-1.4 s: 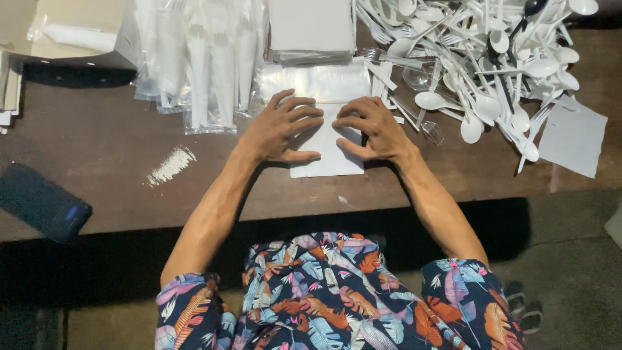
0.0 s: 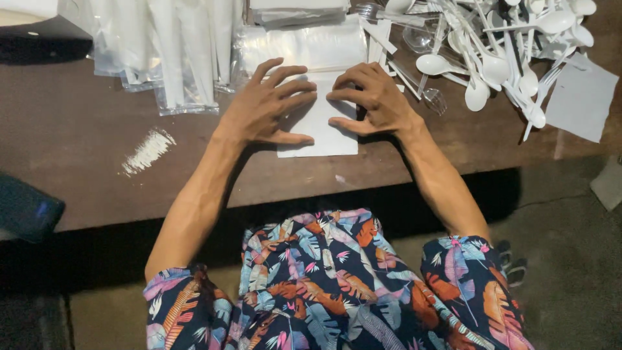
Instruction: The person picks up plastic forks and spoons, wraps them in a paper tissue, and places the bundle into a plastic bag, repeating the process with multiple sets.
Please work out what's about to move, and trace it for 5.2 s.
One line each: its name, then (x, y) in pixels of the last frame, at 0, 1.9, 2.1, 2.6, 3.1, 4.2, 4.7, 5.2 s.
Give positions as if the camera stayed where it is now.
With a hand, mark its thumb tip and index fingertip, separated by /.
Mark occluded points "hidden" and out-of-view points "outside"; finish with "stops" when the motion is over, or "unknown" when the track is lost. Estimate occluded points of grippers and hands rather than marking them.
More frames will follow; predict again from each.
white plastic spoon: hidden hidden hidden outside outside outside (467, 13) outside
left hand: (313, 146)/(315, 94) outside outside outside unknown
right hand: (328, 122)/(329, 97) outside outside outside outside (466, 3)/outside (462, 3)/outside outside

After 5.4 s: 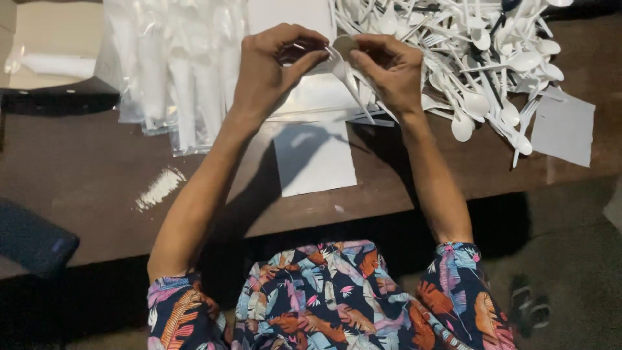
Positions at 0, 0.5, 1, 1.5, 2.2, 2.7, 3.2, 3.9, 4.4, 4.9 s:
white paper tissue: (315, 157) (315, 157) (315, 157) (315, 157) (313, 157) (305, 158) (311, 162) (308, 152) (291, 118) (282, 108)
white plastic spoon: (364, 78) (325, 106) (304, 128) (312, 146) hidden hidden hidden hidden hidden hidden
white plastic fork: (350, 84) (321, 109) (302, 129) (311, 147) (300, 139) hidden hidden (299, 130) (284, 89) (272, 79)
left hand: (329, 53)/(326, 43) (297, 87)/(292, 79) (284, 116)/(286, 107) (287, 132)/(293, 126) (288, 133)/(291, 127) (296, 130)/(284, 114) (309, 158)/(303, 124) (303, 147)/(303, 115) (303, 106)/(295, 100) (291, 94)/(281, 84)
right hand: (354, 55)/(357, 39) (314, 89)/(309, 80) (312, 141)/(310, 123) (324, 136)/(331, 125) (327, 149)/(330, 131) (308, 177)/(302, 165) (316, 158)/(323, 144) (311, 153)/(308, 146) (300, 123)/(298, 114) (299, 124)/(300, 120)

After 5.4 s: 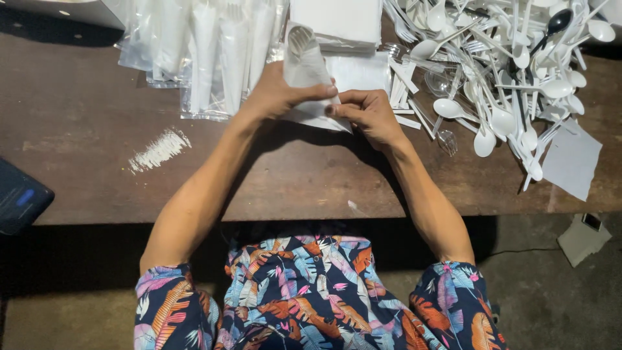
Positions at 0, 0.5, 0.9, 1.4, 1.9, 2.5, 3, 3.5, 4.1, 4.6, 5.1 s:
white paper tissue: (311, 87) (303, 91) (290, 75) (319, 94) (326, 89) (332, 87) (330, 64) (328, 70) (328, 61) (332, 58) (297, 36)
white plastic fork: (305, 54) (298, 60) (271, 36) (310, 62) (320, 57) (310, 68) (294, 50) (295, 54) (301, 38) (309, 33) (318, 40)
left hand: (331, 89)/(321, 72) (319, 65)/(313, 57) (293, 41)/(287, 35) (322, 60)/(320, 58) (332, 101)/(336, 82) (330, 90)/(334, 73) (317, 58)/(316, 62) (310, 50)/(313, 53) (322, 60)/(321, 63) (334, 71)/(331, 74) (295, 37)/(291, 44)
right hand: (327, 111)/(327, 105) (323, 114)/(322, 107) (339, 107)/(334, 101) (333, 100)/(329, 93) (345, 97)/(338, 96) (341, 109)/(329, 105) (335, 100)/(341, 82) (338, 95)/(333, 96) (336, 90)/(337, 92) (340, 87)/(340, 87) (333, 95)/(329, 89)

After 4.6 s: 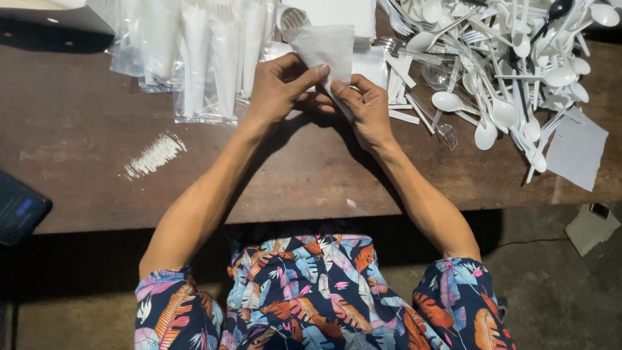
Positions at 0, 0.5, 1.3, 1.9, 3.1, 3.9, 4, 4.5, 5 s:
white paper tissue: (325, 55) (287, 35) (323, 77) (332, 87) (353, 77) (344, 90) (341, 90) (334, 94) (324, 77)
white plastic fork: (300, 31) (309, 38) (323, 49) (337, 60) (366, 46) (345, 58) (338, 61) (326, 69) (311, 47)
left hand: (326, 69)/(324, 72) (286, 36)/(281, 43) (330, 92)/(317, 59) (337, 108)/(313, 61) (345, 94)/(343, 79) (332, 89)/(339, 75) (331, 92)/(340, 78) (333, 94)/(342, 81) (317, 59)/(336, 59)
right hand: (334, 85)/(335, 84) (327, 93)/(323, 87) (339, 86)/(340, 68) (338, 89)/(347, 61) (358, 75)/(370, 53) (346, 86)/(356, 56) (343, 89)/(355, 56) (338, 94)/(350, 62) (329, 95)/(329, 80)

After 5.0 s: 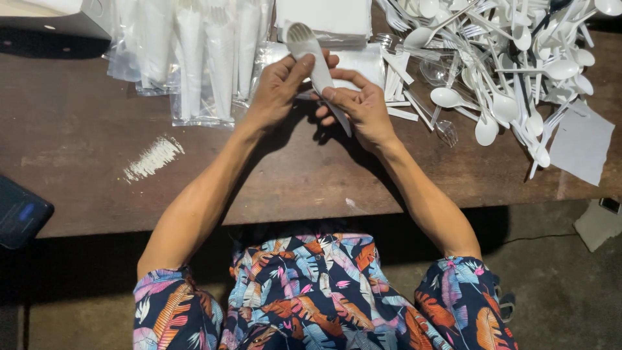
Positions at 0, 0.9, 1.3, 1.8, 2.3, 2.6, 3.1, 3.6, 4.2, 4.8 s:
white paper tissue: (319, 76) (305, 46) (304, 43) (307, 54) (335, 79) (389, 52) (394, 56) (375, 67) (350, 88) (363, 78)
white plastic fork: (305, 47) (292, 19) (294, 13) (304, 14) (353, 53) (417, 23) (405, 24) (392, 25) (357, 51) (377, 40)
clear plastic bag: hidden hidden hidden hidden hidden (329, 76) (330, 75) (331, 76) (304, 103) (281, 104)
left hand: (311, 59)/(331, 58) (306, 56)/(297, 45) (307, 54)/(302, 45) (316, 61)/(298, 47) (338, 91)/(333, 69) (327, 97)/(326, 71) (316, 76)/(319, 68) (314, 77)/(317, 75) (321, 84)/(310, 78) (311, 66)/(303, 57)
right hand: (324, 95)/(325, 79) (324, 89)/(315, 90) (318, 89)/(311, 86) (324, 85)/(320, 70) (336, 76)/(336, 71) (396, 45)/(389, 36) (409, 40)/(400, 29) (380, 59)/(369, 43) (350, 83)/(341, 75) (365, 74)/(355, 62)

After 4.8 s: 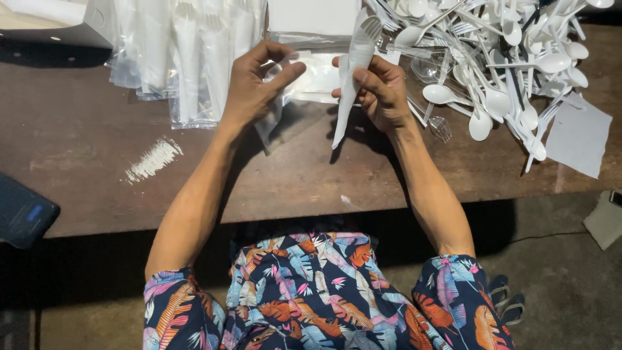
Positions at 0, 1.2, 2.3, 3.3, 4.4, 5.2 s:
white paper tissue: (354, 78) (370, 65) (350, 63) (330, 71) (314, 82) (298, 84)
white plastic fork: (365, 41) hidden (381, 40) (353, 59) hidden hidden
clear plastic bag: (275, 105) (287, 117) (295, 105) (303, 86) (305, 86) (298, 88)
left hand: (302, 68)/(294, 59) (307, 93)/(305, 81) (322, 101)/(319, 79) (319, 96)/(316, 57) (313, 97)/(308, 53) (322, 93)/(312, 48)
right hand: (355, 74)/(346, 62) (381, 59)/(374, 42) (357, 64)/(361, 57) (338, 79)/(342, 74) (345, 73)/(345, 75) (322, 99)/(318, 91)

